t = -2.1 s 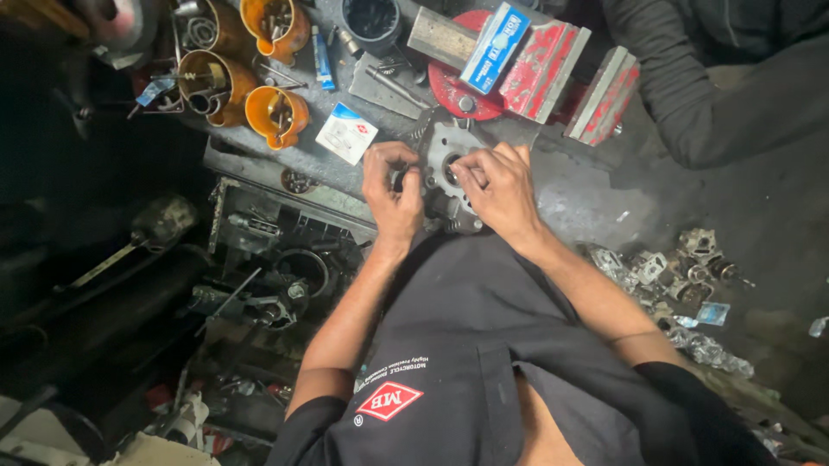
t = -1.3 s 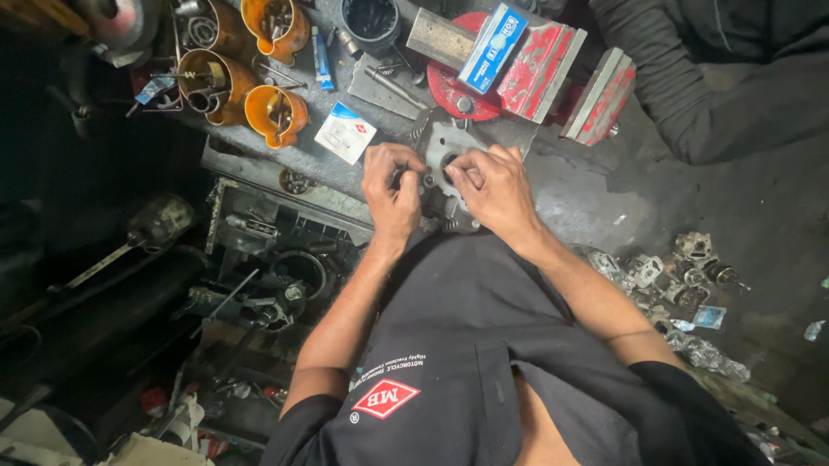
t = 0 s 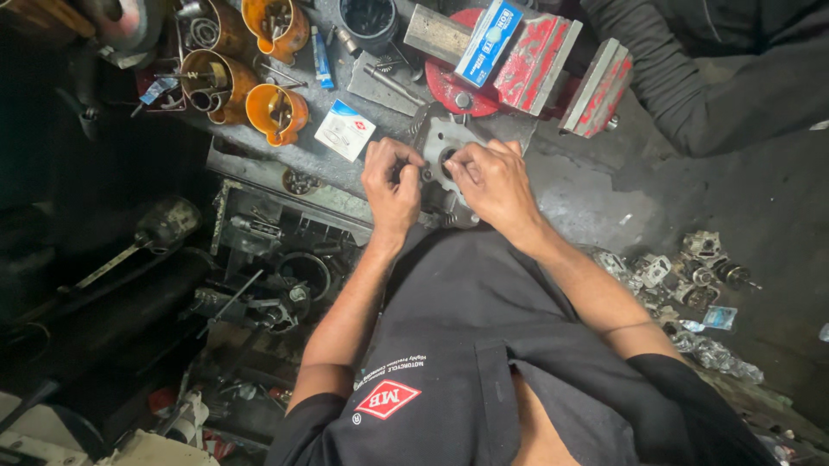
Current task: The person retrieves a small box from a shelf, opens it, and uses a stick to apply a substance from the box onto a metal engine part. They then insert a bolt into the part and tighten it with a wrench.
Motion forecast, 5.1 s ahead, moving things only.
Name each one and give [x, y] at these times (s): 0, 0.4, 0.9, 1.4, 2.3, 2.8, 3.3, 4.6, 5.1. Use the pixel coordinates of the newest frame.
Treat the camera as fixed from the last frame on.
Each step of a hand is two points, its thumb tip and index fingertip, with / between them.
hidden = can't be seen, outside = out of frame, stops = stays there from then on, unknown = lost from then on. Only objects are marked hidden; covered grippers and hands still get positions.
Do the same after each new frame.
small blue and white box: [490, 43] [490, 43] [490, 43] [490, 43] [528, 128] [533, 129] [537, 129] [520, 93] [482, 52]
thin wooden stick: hidden hidden hidden [500, 145] [548, 122] [550, 124] [558, 126] [531, 124] [556, 113]
left hand: [407, 164]/[415, 164] [408, 165]/[414, 164] [411, 165]/[417, 163] [463, 116]/[435, 75] [503, 170]/[484, 133] [504, 171]/[486, 134] [507, 168]/[492, 130] [492, 134]/[472, 103] [484, 107]/[428, 42]
right hand: [448, 167]/[455, 163] [450, 161]/[460, 157] [448, 166]/[457, 162] [518, 149]/[518, 145] [557, 127]/[570, 122] [558, 128]/[572, 124] [566, 132]/[582, 132] [549, 136]/[552, 124] [573, 122]/[579, 112]

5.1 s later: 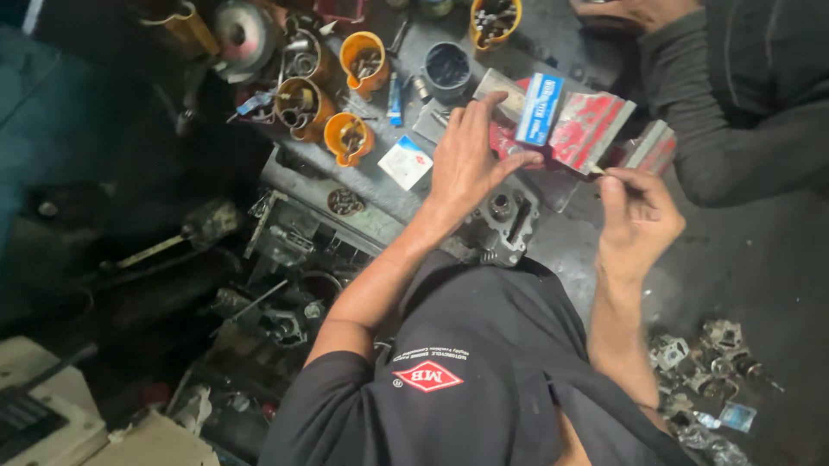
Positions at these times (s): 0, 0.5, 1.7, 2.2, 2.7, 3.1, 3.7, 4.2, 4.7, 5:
thin wooden stick: [596, 170] [585, 169] [582, 185] [603, 157] [613, 146] [616, 145] [601, 159] [596, 169] [594, 182] [602, 184]
long steel bolt: hidden hidden [490, 151] [514, 165] [529, 182] [528, 181] [517, 177] [510, 177] [507, 186] [510, 188]
left hand: [535, 156]/[496, 100] [449, 136]/[453, 130] [471, 157]/[464, 135] [503, 178]/[478, 159] [525, 197]/[499, 184] [523, 194]/[497, 181] [501, 188]/[482, 167] [497, 179]/[479, 170] stops
right hand: [610, 179]/[616, 171] [601, 179]/[606, 169] [598, 185]/[614, 181] [620, 166]/[630, 164] [624, 159]/[633, 153] [624, 154]/[638, 155] [611, 168]/[622, 167] [612, 173]/[617, 174] [605, 187]/[617, 187] [619, 185]/[631, 181]

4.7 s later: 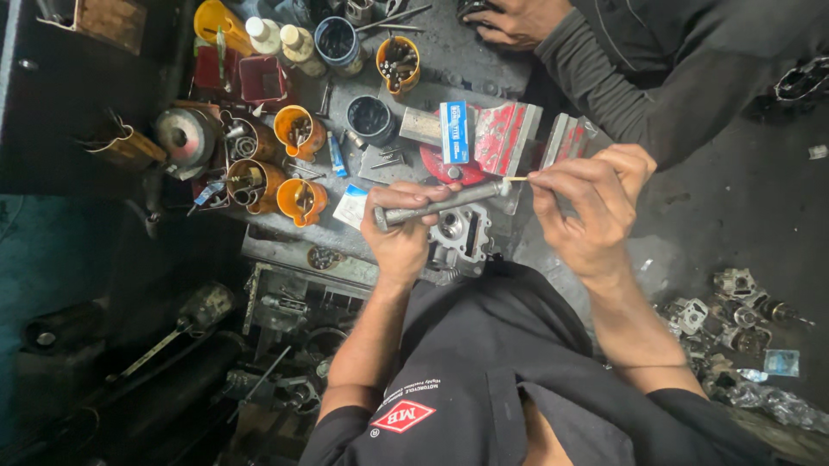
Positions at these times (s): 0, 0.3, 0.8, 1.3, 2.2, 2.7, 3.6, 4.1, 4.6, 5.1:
left hand: [434, 199]/[416, 199] [438, 201]/[418, 199] [445, 203]/[426, 199] [446, 209]/[423, 197] [445, 208]/[421, 195] [449, 207]/[429, 186] [456, 205]/[424, 190] [453, 205]/[425, 193] [454, 214]/[420, 199] [454, 209]/[419, 200]
right hand: [529, 181]/[538, 178] [542, 174]/[550, 169] [539, 180]/[543, 176] [534, 175]/[538, 171] [533, 168]/[537, 166] [531, 170]/[538, 166] [532, 172]/[538, 170] [533, 164]/[537, 162] [534, 167]/[539, 164] [529, 174]/[539, 170]

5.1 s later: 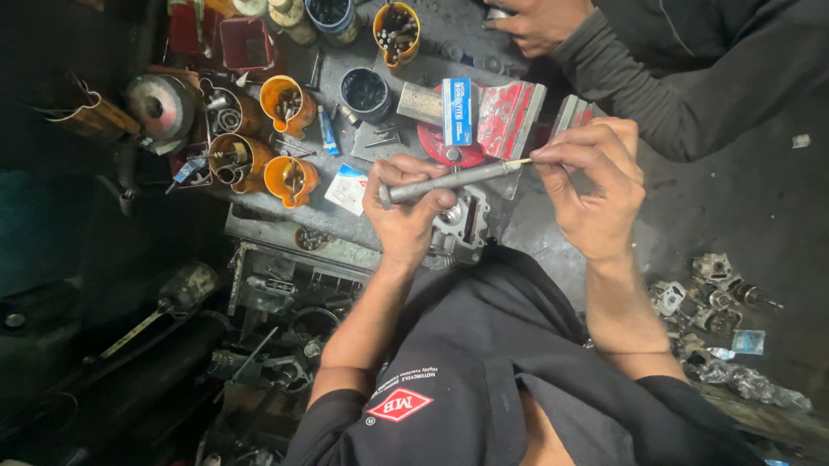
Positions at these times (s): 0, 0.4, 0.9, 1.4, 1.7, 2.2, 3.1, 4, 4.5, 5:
left hand: [452, 194]/[415, 184] [444, 189]/[407, 183] [438, 184]/[410, 178] [443, 188]/[423, 173] [446, 185]/[428, 176] [442, 179]/[424, 178] [443, 188]/[420, 171] [439, 183]/[411, 174] [441, 182]/[417, 166] [449, 180]/[426, 169]

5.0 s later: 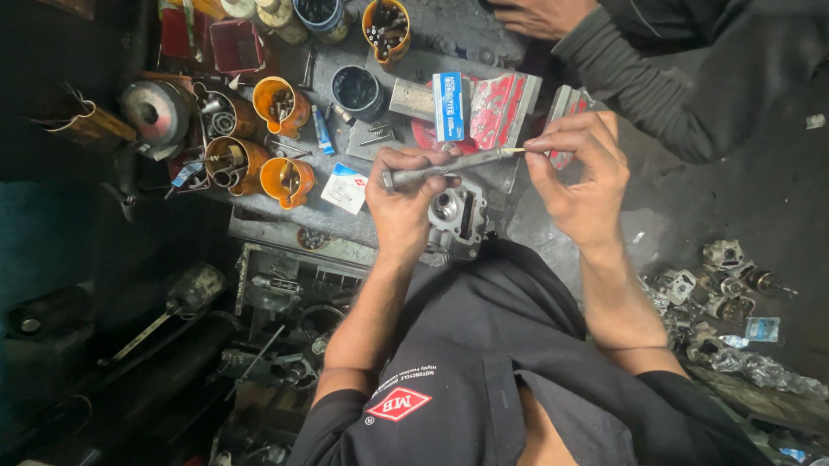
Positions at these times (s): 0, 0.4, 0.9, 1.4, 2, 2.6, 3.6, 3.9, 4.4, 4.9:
thin wooden stick: [514, 150] [515, 142] [512, 153] [515, 150] [508, 151] [492, 149] [478, 157] [468, 136] [457, 96] [416, 80]
long steel bolt: [448, 166] [449, 165] [448, 167] [448, 165] [443, 165] [431, 163] [422, 164] [393, 152] [375, 157] [453, 160]
left hand: [441, 175]/[419, 164] [441, 173]/[422, 168] [441, 173]/[420, 170] [443, 178]/[417, 163] [447, 177]/[406, 170] [440, 175]/[393, 173] [416, 162]/[391, 172] [381, 158]/[363, 159] [363, 165]/[346, 166] [442, 198]/[435, 195]
right hand: [530, 151]/[536, 144] [531, 146]/[538, 139] [527, 152]/[532, 146] [528, 153]/[536, 148] [517, 165]/[526, 159] [499, 173]/[503, 171] [488, 176]/[488, 175] [485, 158]/[484, 153] [474, 104]/[471, 98] [484, 184]/[447, 176]

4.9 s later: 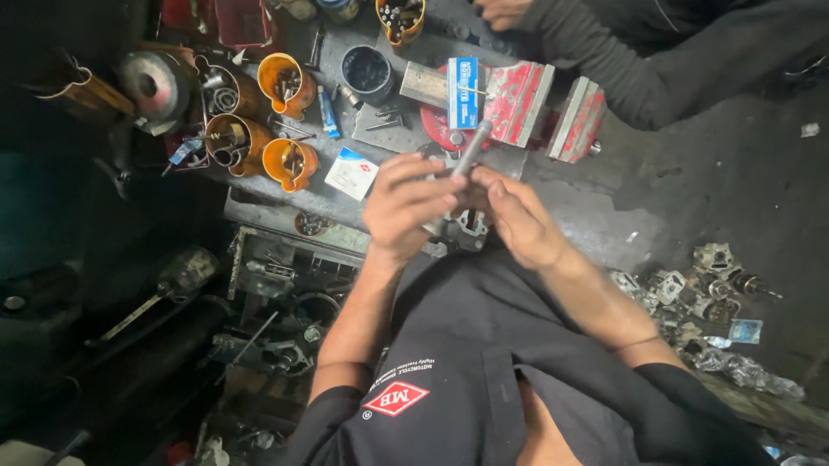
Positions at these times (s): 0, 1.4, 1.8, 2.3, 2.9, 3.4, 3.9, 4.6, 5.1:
grey metal engine cylinder head: [456, 214] [407, 183] [412, 188] [442, 213] [400, 185] [413, 201] stops
long steel bolt: [465, 162] [526, 211] [517, 213] [517, 234] [525, 258] [468, 257] [445, 220] stops
left hand: [453, 200]/[446, 198] [404, 209]/[364, 191] [414, 245]/[398, 203] [455, 261]/[469, 252] [424, 238]/[412, 225] [459, 262]/[465, 248] [431, 218]/[443, 211] [433, 214]/[445, 206] [431, 210]/[450, 202]
right hand: [495, 187]/[457, 176] [532, 215]/[513, 221] [519, 220]/[506, 223] [521, 238]/[509, 239] [525, 276]/[517, 260] [476, 280]/[478, 256] [448, 231]/[456, 219] [449, 224]/[459, 214] [454, 241]/[466, 225]

